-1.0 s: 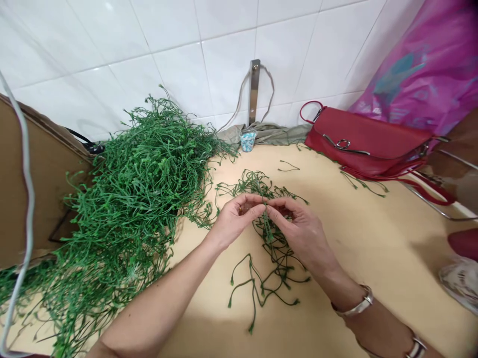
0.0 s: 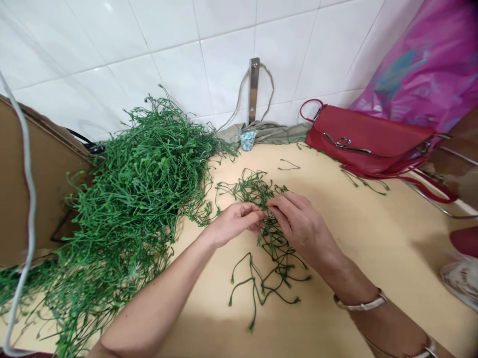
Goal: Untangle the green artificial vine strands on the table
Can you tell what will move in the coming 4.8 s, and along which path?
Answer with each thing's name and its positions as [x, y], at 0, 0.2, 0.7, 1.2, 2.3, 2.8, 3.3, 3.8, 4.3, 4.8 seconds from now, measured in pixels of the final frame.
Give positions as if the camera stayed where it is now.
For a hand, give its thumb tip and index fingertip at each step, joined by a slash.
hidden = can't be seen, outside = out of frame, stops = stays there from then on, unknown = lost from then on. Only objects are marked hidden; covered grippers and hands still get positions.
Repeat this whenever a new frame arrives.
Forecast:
small tangle of green vine strands: [267, 211] [269, 212] [271, 212] [270, 212] [273, 201] [273, 201] [269, 202] [273, 210] stops
left hand: [273, 216]/[263, 221] [272, 214]/[264, 218] [265, 201]/[260, 198] [262, 198]/[265, 199] [242, 184]/[244, 183] [216, 199]/[219, 194] [268, 195]/[256, 194] [276, 210]/[268, 199] [260, 193]/[269, 198] [257, 190]/[252, 194]
right hand: [271, 207]/[265, 212] [277, 203]/[270, 212] [286, 192]/[275, 190] [266, 208]/[258, 214] [259, 224]/[250, 224] [259, 221]/[250, 226] [257, 219]/[254, 211] [306, 185]/[291, 191] [281, 197]/[280, 190] [298, 191]/[292, 191]

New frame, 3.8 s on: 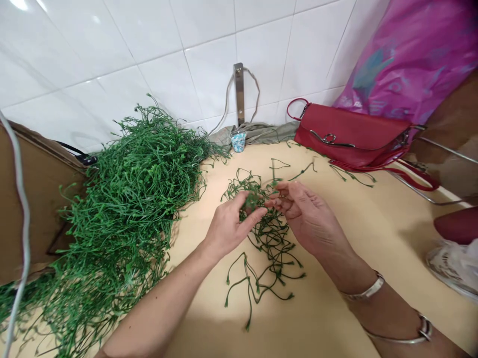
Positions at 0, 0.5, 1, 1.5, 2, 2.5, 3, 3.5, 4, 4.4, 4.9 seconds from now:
left hand: [265, 209]/[258, 199] [247, 193]/[257, 198] [245, 191]/[241, 195] [251, 200]/[246, 196] [256, 202]/[256, 196] [258, 204]/[254, 195] [263, 209]/[261, 207] [250, 194]/[245, 194] [254, 204]/[254, 199] [257, 205]/[258, 203] [267, 212]/[263, 210]
right hand: [288, 183]/[278, 190] [270, 196]/[268, 189] [285, 189]/[280, 189] [306, 178]/[297, 177] [283, 189]/[273, 180] [269, 201]/[266, 203] [270, 194]/[274, 197] [306, 172]/[306, 177] [286, 187]/[279, 177] [273, 195]/[270, 199] [285, 181]/[286, 188]

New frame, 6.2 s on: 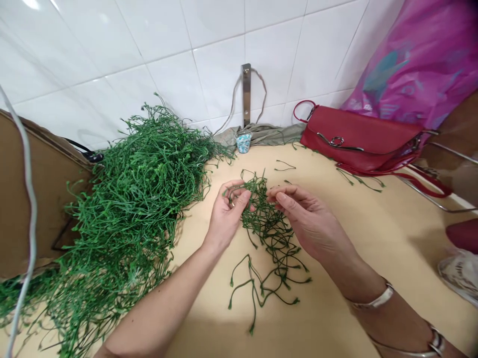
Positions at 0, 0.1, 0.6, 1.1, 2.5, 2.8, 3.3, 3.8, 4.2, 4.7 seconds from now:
small tangle of green vine strands: [263, 211] [263, 211] [262, 212] [260, 221] [262, 225] [262, 224] [267, 225] [264, 217] [261, 219] [264, 222]
long branched green vine sprig: hidden hidden [274, 174] [267, 168] [278, 206] [281, 207] [301, 199] [280, 200] [278, 198] [277, 208]
left hand: [252, 190]/[243, 183] [252, 189]/[249, 188] [244, 191]/[232, 183] [239, 192]/[232, 181] [261, 199]/[255, 205] [265, 199]/[256, 208] [267, 200]/[258, 208] [251, 194]/[246, 196] [252, 192]/[248, 197] [266, 204]/[256, 208]
right hand: [278, 194]/[275, 196] [271, 196]/[270, 198] [274, 181]/[274, 181] [245, 184]/[235, 183] [258, 203]/[263, 207] [269, 196]/[266, 202] [293, 186]/[293, 191] [270, 198]/[272, 202] [271, 198]/[272, 202] [266, 198]/[268, 206]

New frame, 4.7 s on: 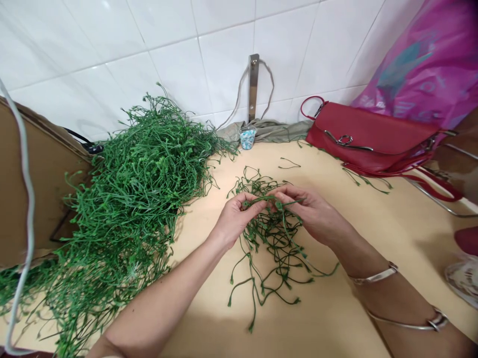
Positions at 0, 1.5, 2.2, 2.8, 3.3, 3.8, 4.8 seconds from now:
small tangle of green vine strands: [267, 221] [269, 225] [269, 230] [264, 224] [265, 223] [268, 217] [269, 219]
long branched green vine sprig: [282, 207] [282, 211] [288, 205] [293, 201] [284, 200] [301, 181] [295, 200]
left hand: [270, 202]/[259, 206] [275, 204]/[268, 209] [280, 203]/[267, 224] [259, 200]/[256, 203] [261, 215]/[260, 200] [280, 208]/[274, 209] [276, 204]/[269, 208]
right hand: [272, 196]/[272, 204] [269, 208]/[267, 208] [274, 212]/[279, 219] [271, 197]/[263, 207] [261, 201]/[264, 202] [278, 184]/[285, 199] [269, 201]/[273, 207]

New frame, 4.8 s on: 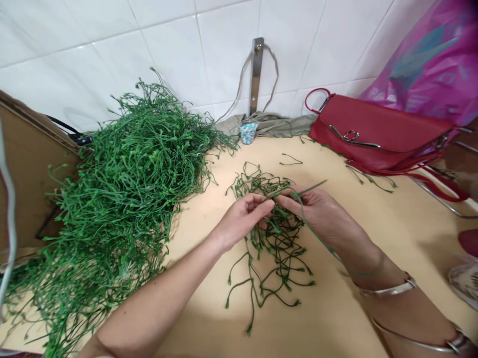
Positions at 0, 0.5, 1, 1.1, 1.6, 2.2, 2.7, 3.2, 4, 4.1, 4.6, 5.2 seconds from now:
long branched green vine sprig: [299, 199] [298, 211] [291, 202] [275, 204] [283, 183] [289, 184] [291, 212] [267, 174] [270, 163] [274, 167] [263, 172] [246, 175]
left hand: [278, 203]/[270, 207] [274, 210]/[268, 210] [271, 200]/[267, 204] [263, 193]/[257, 198] [262, 188]/[245, 196] [269, 195]/[256, 199] [273, 198]/[257, 202] [272, 195]/[259, 203] [262, 185]/[247, 197] [263, 186]/[248, 198] [261, 185]/[252, 198] [248, 179]/[247, 186]
right hand: [270, 199]/[274, 206] [276, 203]/[272, 204] [264, 212]/[278, 220] [263, 212]/[272, 221] [276, 191]/[275, 193] [268, 205]/[265, 210] [272, 202]/[272, 203] [272, 201]/[274, 202] [292, 183]/[285, 181] [286, 184]/[278, 186] [267, 202]/[259, 202] [277, 216]/[282, 234]

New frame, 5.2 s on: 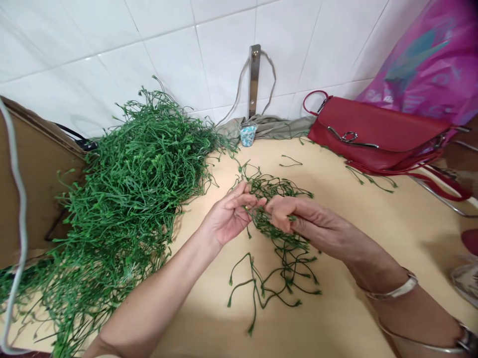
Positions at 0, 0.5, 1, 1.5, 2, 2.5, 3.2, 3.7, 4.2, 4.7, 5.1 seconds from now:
long branched green vine sprig: [246, 177] [233, 157] [329, 196] [315, 193] [286, 181] [303, 190] [262, 185] [250, 194] [244, 181] [246, 174] [250, 209]
left hand: [248, 181]/[247, 187] [247, 178]/[245, 189] [273, 199]/[268, 197] [270, 208]/[263, 218] [274, 198]/[264, 209] [275, 205]/[267, 215] [269, 200]/[262, 206] [272, 207]/[265, 213] [274, 204]/[265, 208] [271, 203]/[262, 206] [267, 195]/[262, 197]
right hand: [276, 217]/[282, 235] [291, 183]/[283, 171] [265, 200]/[266, 204] [275, 210]/[270, 215] [287, 192]/[277, 196] [275, 203]/[273, 213] [278, 190]/[266, 196] [274, 209]/[275, 213] [288, 195]/[291, 199] [267, 205]/[266, 206] [264, 204]/[259, 214]

